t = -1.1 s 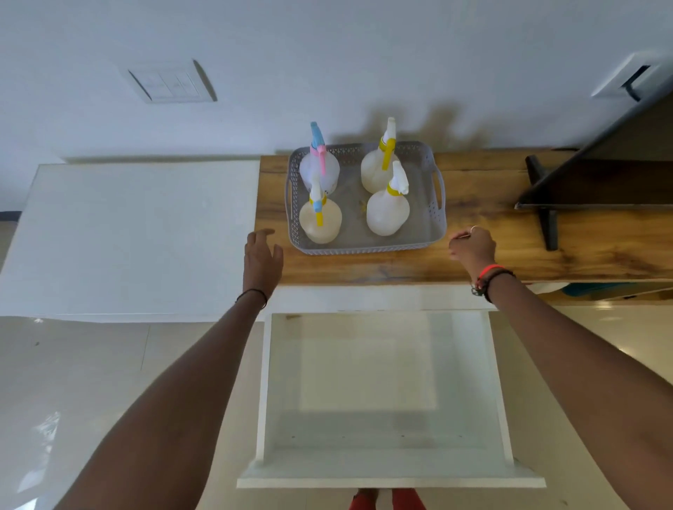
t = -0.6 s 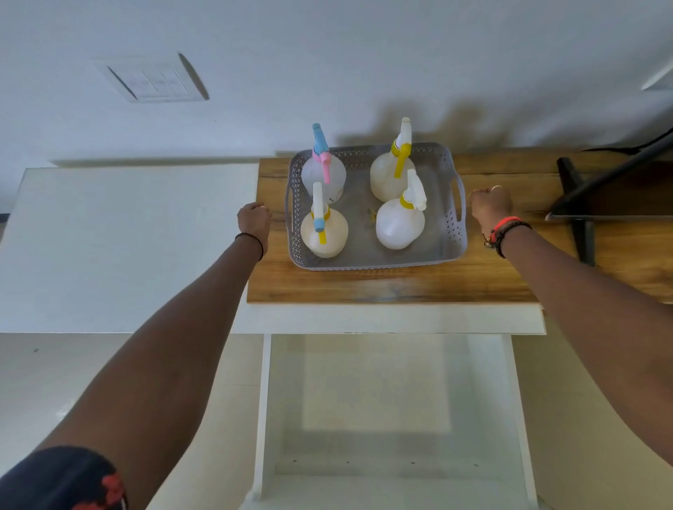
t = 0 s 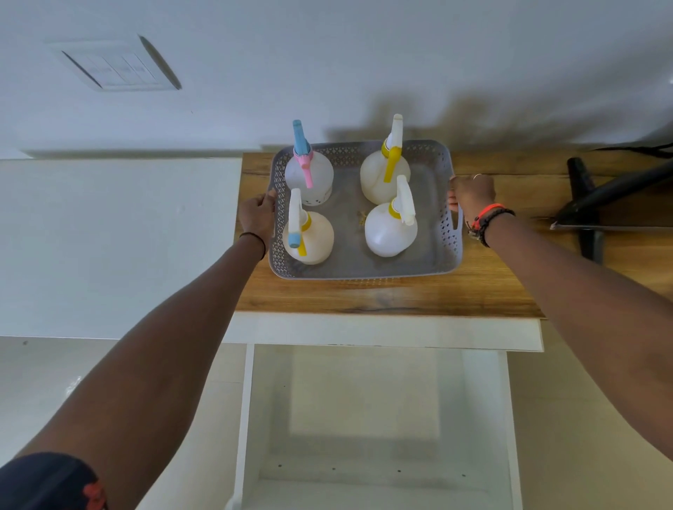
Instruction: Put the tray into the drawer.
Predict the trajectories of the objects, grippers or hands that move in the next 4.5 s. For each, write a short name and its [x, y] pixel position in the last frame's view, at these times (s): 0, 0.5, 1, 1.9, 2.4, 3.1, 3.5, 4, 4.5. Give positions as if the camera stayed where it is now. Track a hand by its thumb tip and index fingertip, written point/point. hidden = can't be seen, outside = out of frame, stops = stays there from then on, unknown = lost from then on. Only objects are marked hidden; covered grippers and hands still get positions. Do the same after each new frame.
grey plastic tray with spray bottles: [365, 211] [367, 223] [365, 262] [362, 412] [373, 471] [372, 454] [366, 422] [368, 407] [369, 402]
left hand: [275, 193]/[278, 205] [273, 206]/[279, 216] [266, 239]/[270, 254] [252, 375]/[261, 378] [263, 429]/[268, 425] [279, 428]/[284, 420] [290, 399]/[294, 395] [300, 387]/[303, 383] [303, 385]/[307, 380]
right hand: [456, 181]/[451, 181] [461, 200]/[455, 199] [464, 234]/[459, 233] [479, 380]/[474, 392] [481, 438]/[480, 448] [459, 420]/[455, 425] [447, 403]/[440, 399] [441, 391]/[436, 389] [441, 387]/[436, 384]

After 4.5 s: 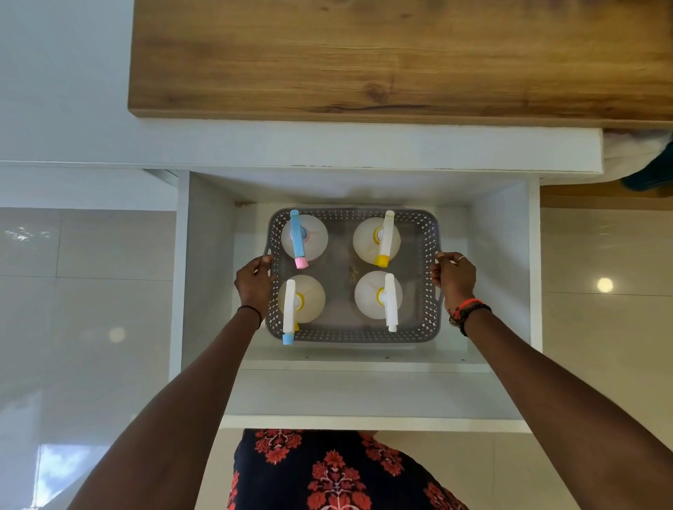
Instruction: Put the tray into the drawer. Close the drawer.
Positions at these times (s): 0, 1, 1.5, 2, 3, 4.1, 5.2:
white drawer: [357, 294] [357, 294] [363, 305] [366, 302] [366, 254] [362, 219] [382, 186]
left hand: [267, 261]/[273, 258] [253, 310]/[255, 304] [339, 428]/[343, 400] [334, 412]/[343, 387] [336, 342]/[318, 344] [297, 252]/[315, 264] [306, 226]/[302, 190]
right hand: [442, 261]/[436, 258] [470, 326]/[460, 323] [397, 417]/[400, 399] [402, 411]/[398, 389] [445, 338]/[450, 344] [445, 262]/[441, 260] [451, 226]/[444, 194]

